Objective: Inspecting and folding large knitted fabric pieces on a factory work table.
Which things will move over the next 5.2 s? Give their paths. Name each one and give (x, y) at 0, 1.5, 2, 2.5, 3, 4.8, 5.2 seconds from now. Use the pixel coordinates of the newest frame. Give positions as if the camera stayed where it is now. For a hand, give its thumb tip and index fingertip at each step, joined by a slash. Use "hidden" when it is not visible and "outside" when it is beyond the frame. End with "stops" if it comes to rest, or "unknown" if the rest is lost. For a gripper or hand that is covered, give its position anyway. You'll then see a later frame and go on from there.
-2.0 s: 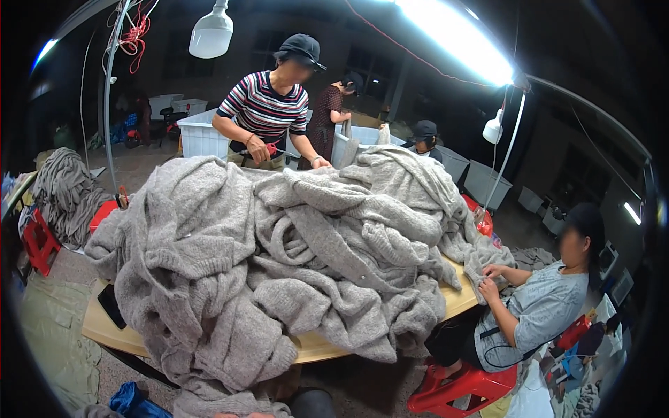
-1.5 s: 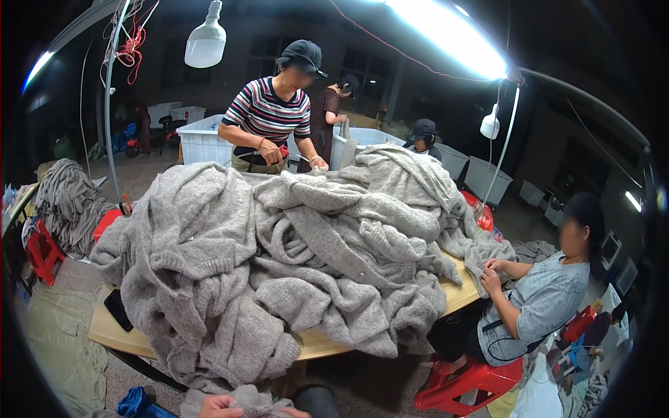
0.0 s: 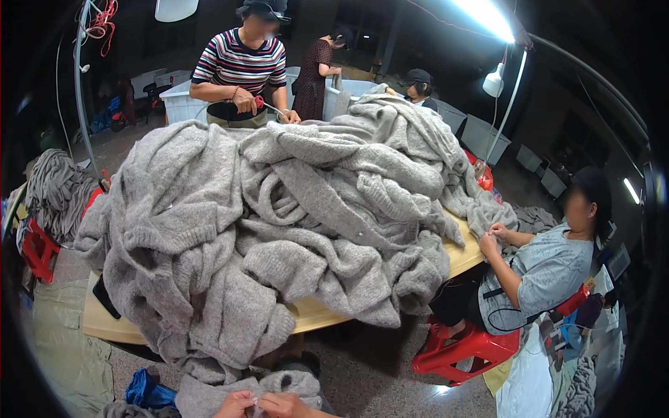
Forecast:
grey knitted sweater: (246, 391) (242, 395) (263, 399) (263, 396) (253, 398) (253, 405) (245, 406)
left hand: (254, 400)/(259, 397) (251, 411)/(251, 408) (237, 407)/(239, 402) (261, 411)/(259, 408) (257, 407)/(256, 408) (222, 392)/(224, 391) (248, 401)/(249, 402)
right hand: (269, 412)/(258, 405) (259, 416)/(259, 414) (292, 386)/(294, 384) (267, 416)/(263, 405) (264, 408)/(260, 405) (328, 406)/(320, 397) outside

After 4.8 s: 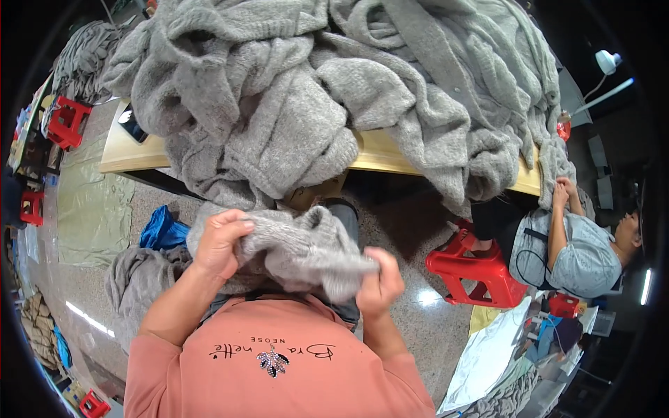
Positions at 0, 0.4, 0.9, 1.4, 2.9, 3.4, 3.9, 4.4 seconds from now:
grey knitted sweater: (282, 246) (271, 246) (257, 235) (258, 233) (256, 231) (321, 292) (284, 253) (283, 245)
left hand: (249, 223)/(251, 223) (275, 239)/(276, 242) (282, 232)/(283, 241) (284, 245)/(288, 246) (252, 245)/(258, 237) (236, 304)/(241, 293) (228, 239)/(221, 231) (308, 247)/(311, 243)
right hand: (367, 269)/(365, 254) (307, 277)/(293, 273) (300, 268)/(294, 262) (300, 251)/(291, 242) (301, 243)/(298, 229) (499, 327)/(501, 314) (349, 250)/(350, 224) (321, 245)/(318, 238)

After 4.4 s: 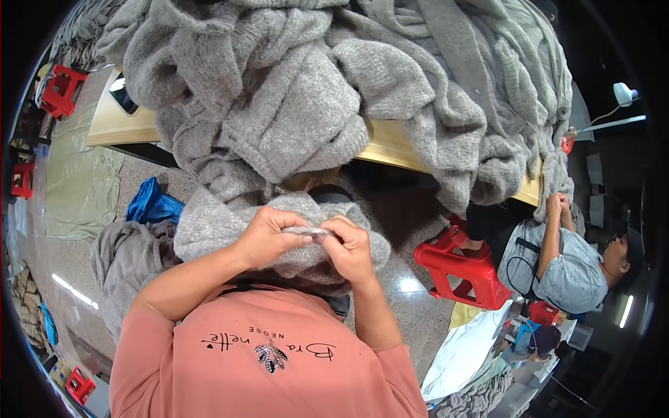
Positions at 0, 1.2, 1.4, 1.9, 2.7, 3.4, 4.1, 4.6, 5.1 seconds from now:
grey knitted sweater: (280, 235) (306, 247) (303, 233) (271, 225) (273, 219) (274, 220) (269, 239) (270, 242) (269, 237)
left hand: (306, 239)/(309, 235) (272, 212)/(271, 213) (296, 233)/(295, 231) (314, 251)/(316, 256) (301, 247)/(310, 244) (293, 243)/(302, 242) (272, 280)/(278, 278) (277, 285)/(286, 286) (292, 280)/(292, 277)
right hand: (320, 237)/(317, 230) (391, 272)/(387, 266) (339, 294)/(343, 286) (314, 269)/(312, 265) (319, 254)/(315, 239) (315, 249)/(312, 240) (301, 277)/(304, 270) (302, 277)/(300, 271) (305, 275)/(310, 269)

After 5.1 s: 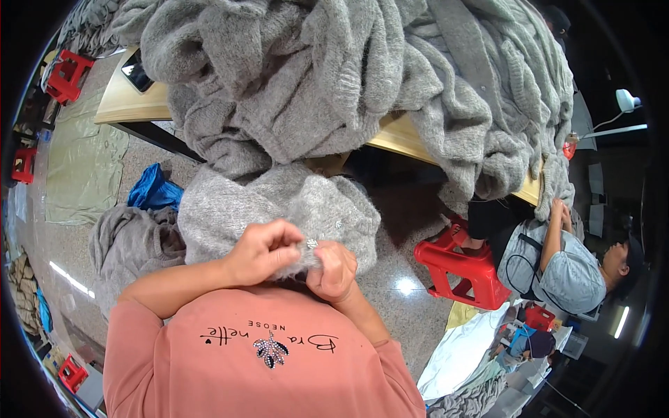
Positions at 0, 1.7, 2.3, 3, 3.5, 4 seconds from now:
grey knitted sweater: (278, 214) (80, 398) (69, 256) stops
grey knitted sweater: (358, 57) (358, 57) (358, 57) (358, 57) (408, 118) (359, 202)
right hand: (312, 256)/(317, 249) (273, 245)/(262, 240) (290, 241)/(291, 237) (293, 234)/(295, 230) (320, 231)/(320, 220) (326, 357)/(334, 345)

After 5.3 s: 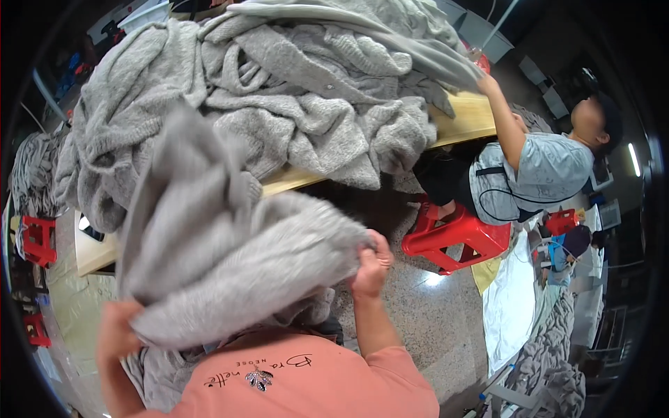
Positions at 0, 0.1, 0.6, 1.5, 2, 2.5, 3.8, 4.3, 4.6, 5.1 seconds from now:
grey knitted sweater: (235, 256) (231, 281) (225, 291) (240, 264) (249, 281) (276, 263) (275, 263) (251, 274) (247, 279) (242, 276)
left hand: (148, 332)/(144, 315) (162, 357)/(161, 335) (180, 303)/(179, 301) (268, 290)/(264, 279) (212, 269)/(207, 263) (237, 288)/(238, 286) (239, 298)/(241, 290) (243, 277)/(243, 270) (239, 284)/(241, 278) (247, 300)/(248, 294)
right hand: (362, 246)/(362, 233) (340, 252)/(336, 239) (287, 303)/(281, 290) (288, 283)/(277, 270) (321, 257)/(323, 243) (249, 294)/(247, 280) (251, 295)/(254, 293) (263, 276)/(258, 274) (255, 285)/(251, 286) (255, 290)/(252, 287)

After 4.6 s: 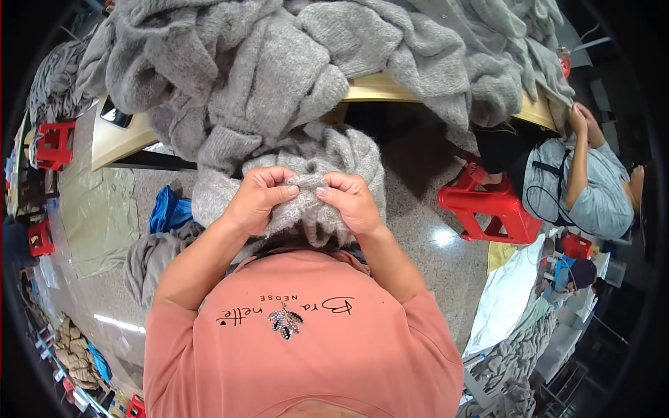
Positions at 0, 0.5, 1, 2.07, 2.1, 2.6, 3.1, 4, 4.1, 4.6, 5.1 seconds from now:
grey knitted sweater: (301, 186) (294, 181) (297, 182) (332, 171) (338, 173) (343, 181) (343, 181) (317, 174) (311, 178) (291, 170) (291, 171)
left hand: (298, 190)/(302, 183) (300, 211)/(302, 204) (294, 194)/(295, 191) (277, 174)/(279, 168) (279, 175)/(281, 170) (262, 172)/(271, 170) (266, 173)/(272, 167) (265, 196)/(272, 192) (267, 197)/(277, 191) (286, 190)/(288, 183) (290, 192)/(288, 188)
right hand: (316, 194)/(311, 195) (313, 200)/(310, 197) (315, 210)/(318, 184) (345, 223)/(342, 206) (338, 223)/(335, 206) (276, 201)/(286, 199) (282, 200)/(291, 200) (288, 201)/(290, 197) (291, 198)/(295, 196) (315, 186)/(311, 175) (308, 202)/(302, 179)

